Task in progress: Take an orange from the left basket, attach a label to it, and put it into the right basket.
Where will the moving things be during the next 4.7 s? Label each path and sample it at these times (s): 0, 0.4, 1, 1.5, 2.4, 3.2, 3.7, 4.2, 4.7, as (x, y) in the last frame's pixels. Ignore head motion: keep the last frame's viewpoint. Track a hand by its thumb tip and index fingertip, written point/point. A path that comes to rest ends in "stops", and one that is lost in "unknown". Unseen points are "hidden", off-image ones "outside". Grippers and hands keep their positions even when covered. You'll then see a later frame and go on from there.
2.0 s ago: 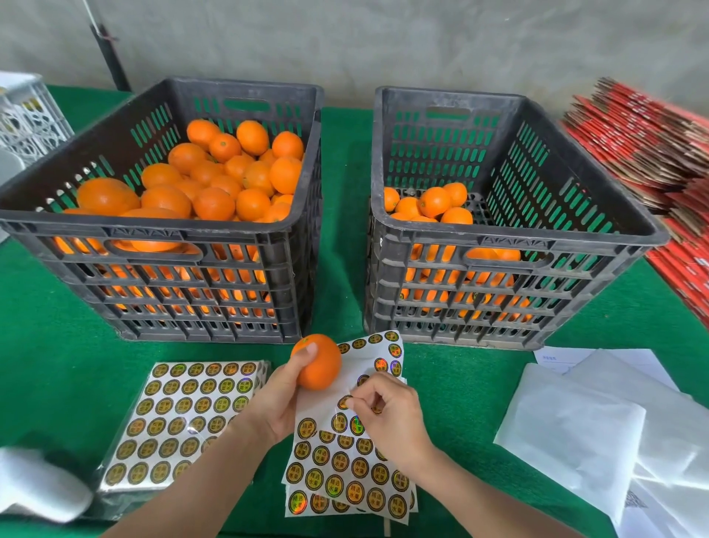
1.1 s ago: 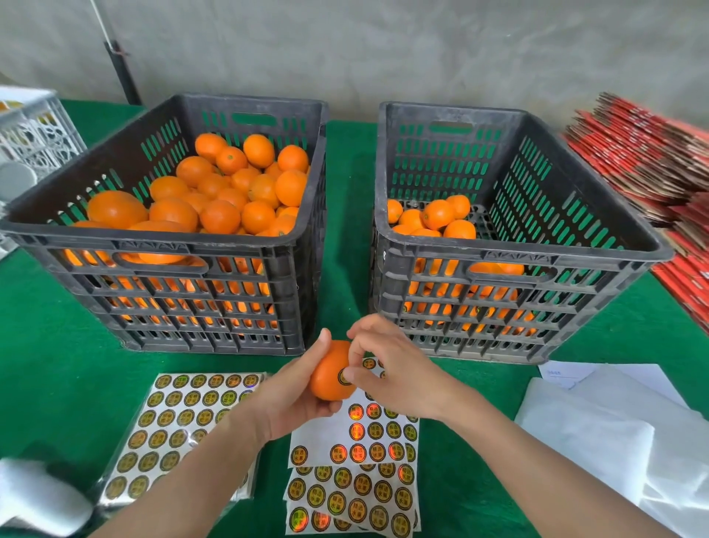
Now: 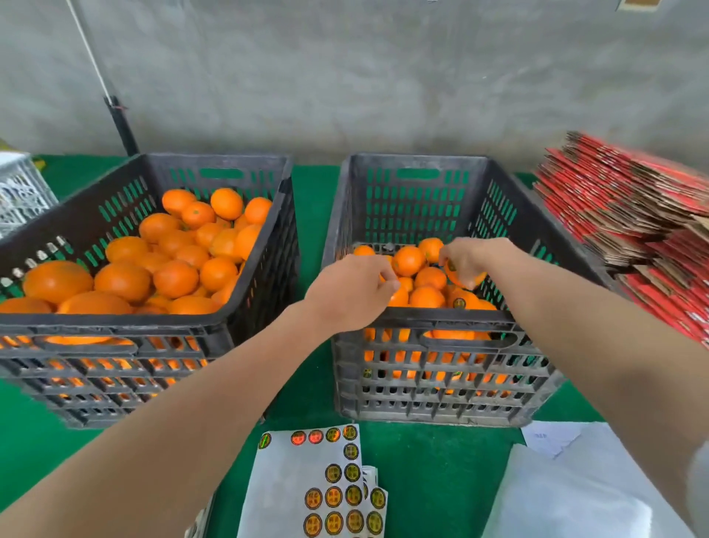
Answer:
orange: (463, 272) (442, 264) stops
orange: hidden hidden (254, 297) (159, 204) (314, 419) (302, 430) (305, 432) (305, 445) (404, 227)
partly used sticker sheet: (305, 485) (305, 485) (305, 485) (305, 485) (306, 513) (264, 529) (253, 514) stops
round gold sticker: hidden hidden hidden hidden hidden (330, 498) (317, 459) (303, 462) (413, 234)
left hand: (397, 275)/(393, 283) (366, 258)/(374, 253) (241, 312)/(255, 285) (162, 209)/(158, 173) (321, 422)/(323, 430) (315, 434)/(314, 438) (301, 418)/(319, 411) (298, 414)/(329, 420) (266, 234)/(270, 229)
right hand: (474, 284)/(447, 262) (418, 222)/(414, 184) (233, 271)/(238, 281) (289, 352)/(277, 344) (335, 459)/(330, 460) (324, 492)/(321, 493) (319, 453)/(315, 457) (293, 457)/(308, 400) (374, 264)/(392, 190)

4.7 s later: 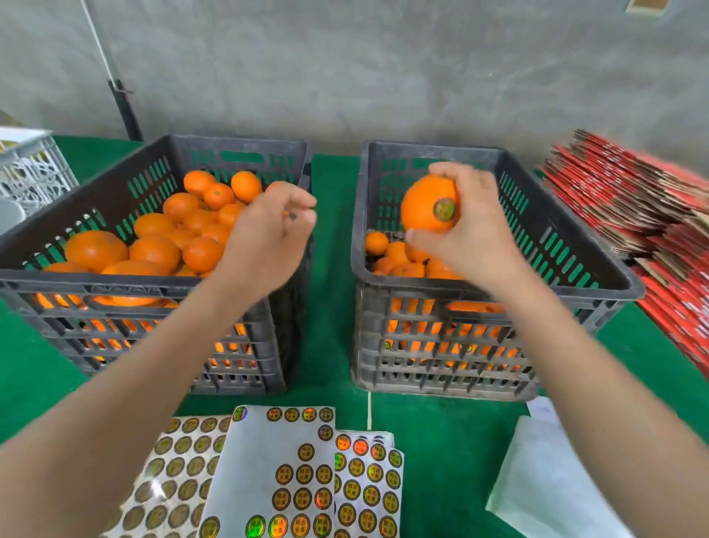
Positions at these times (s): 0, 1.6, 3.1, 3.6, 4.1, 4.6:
orange: (431, 206) (473, 266) stops
orange: hidden (168, 222) (326, 397) (330, 410) (337, 403) (319, 400)
partly used sticker sheet: (271, 475) (271, 475) (318, 501) (291, 507) (292, 481) (292, 481)
round gold sticker: hidden hidden (339, 432) (369, 443) (382, 352) (333, 400)
left hand: (310, 205)/(311, 202) (188, 200)/(199, 210) (344, 387)/(348, 380) (356, 410)/(337, 413) (321, 356)/(349, 365) (326, 395)/(347, 380)
right hand: (407, 237)/(426, 169) (270, 229)/(264, 216) (337, 431)/(336, 421) (362, 446)/(357, 446) (333, 414)/(382, 337) (334, 389)/(333, 400)

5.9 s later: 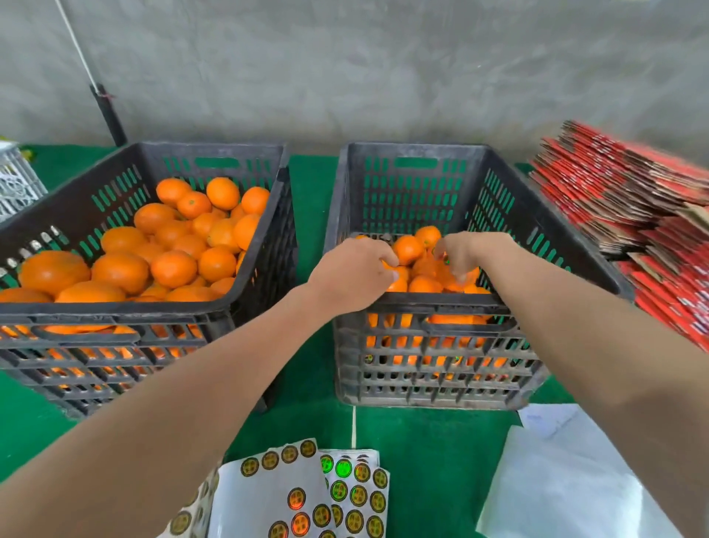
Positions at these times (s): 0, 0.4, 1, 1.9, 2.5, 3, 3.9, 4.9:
orange: hidden hidden hidden (257, 371) (302, 435) (284, 420) (293, 428) (288, 426)
partly used sticker sheet: (271, 496) (271, 496) (271, 496) (272, 532) outside (271, 521) (270, 509) (263, 492)
round gold sticker: hidden hidden hidden hidden hidden hidden (312, 485) (330, 417)
left hand: (392, 263)/(396, 258) (335, 237)/(350, 227) (208, 302)/(207, 283) (274, 420)/(273, 349) (313, 443)/(318, 437) (282, 435)/(310, 414) (282, 441)/(315, 422) (285, 412)/(312, 399)
right hand: (461, 283)/(440, 258) (424, 199)/(425, 168) (207, 267)/(203, 256) (308, 440)/(311, 441) (312, 495)/(311, 475) (312, 473)/(302, 453) (312, 484)/(312, 477) (332, 417)/(326, 428)

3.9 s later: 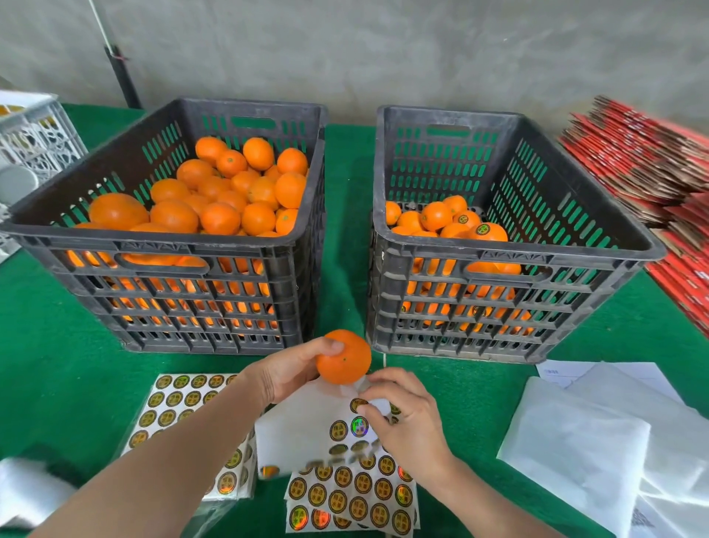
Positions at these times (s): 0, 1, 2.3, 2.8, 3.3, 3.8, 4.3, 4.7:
orange: (343, 356) (341, 352) (444, 183) (445, 222) hidden hidden hidden hidden
orange: hidden hidden hidden hidden (220, 213) (221, 219) (185, 140) (296, 358)
partly used sticker sheet: (321, 424) (309, 416) (309, 416) (309, 416) (309, 416) (309, 416) (309, 416) (312, 443)
round gold sticker: (359, 405) (381, 345) (459, 194) hidden hidden hidden hidden hidden
left hand: (343, 358)/(357, 357) (347, 333)/(357, 336) (406, 163)/(427, 165) (430, 216)/(432, 209) (263, 174)/(266, 170) (216, 221)/(222, 191) (232, 188)/(216, 121) (319, 386)/(304, 345)
right hand: (358, 405)/(359, 398) (381, 346)/(379, 352) (415, 211)/(454, 146) (453, 231)/(440, 205) (306, 180)/(298, 159) (264, 201)/(246, 187) (333, 307)/(333, 295) (344, 386)/(349, 380)

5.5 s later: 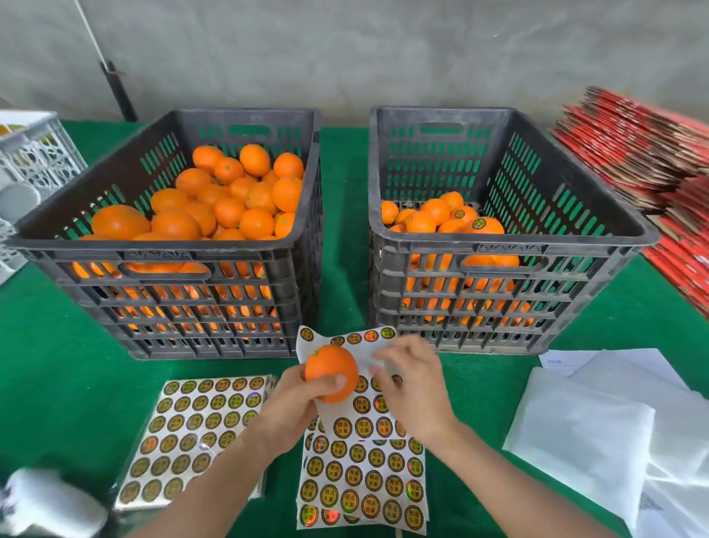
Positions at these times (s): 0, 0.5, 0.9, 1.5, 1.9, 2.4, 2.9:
orange: (330, 373) (327, 382) (330, 386) (319, 394) (323, 373) (337, 373) (432, 199)
partly used sticker sheet: (354, 383) (347, 397) (352, 401) (336, 401) (337, 408) stops
round gold sticker: hidden (361, 398) (363, 403) (366, 397) (352, 375) (348, 374) (443, 210)
left hand: (350, 392)/(343, 368) (343, 398)/(353, 378) (342, 402)/(359, 383) (337, 420)/(330, 380) (333, 384)/(339, 358) (340, 365)/(350, 357) (423, 170)/(427, 188)
right hand: (370, 367)/(373, 351) (357, 396)/(358, 391) (357, 404)/(359, 396) (372, 395)/(369, 401) (352, 370)/(354, 378) (341, 366)/(353, 370) (403, 237)/(413, 170)

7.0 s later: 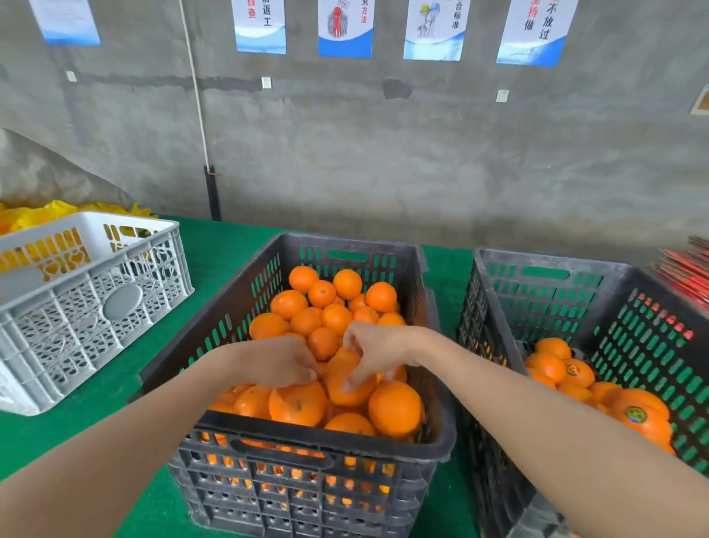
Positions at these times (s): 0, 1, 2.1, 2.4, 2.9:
orange: (349, 378) outside outside outside outside
left hand: (316, 371)/(316, 380) outside/(512, 499) outside outside outside
right hand: (340, 390)/(339, 350) outside/(540, 508) outside outside outside

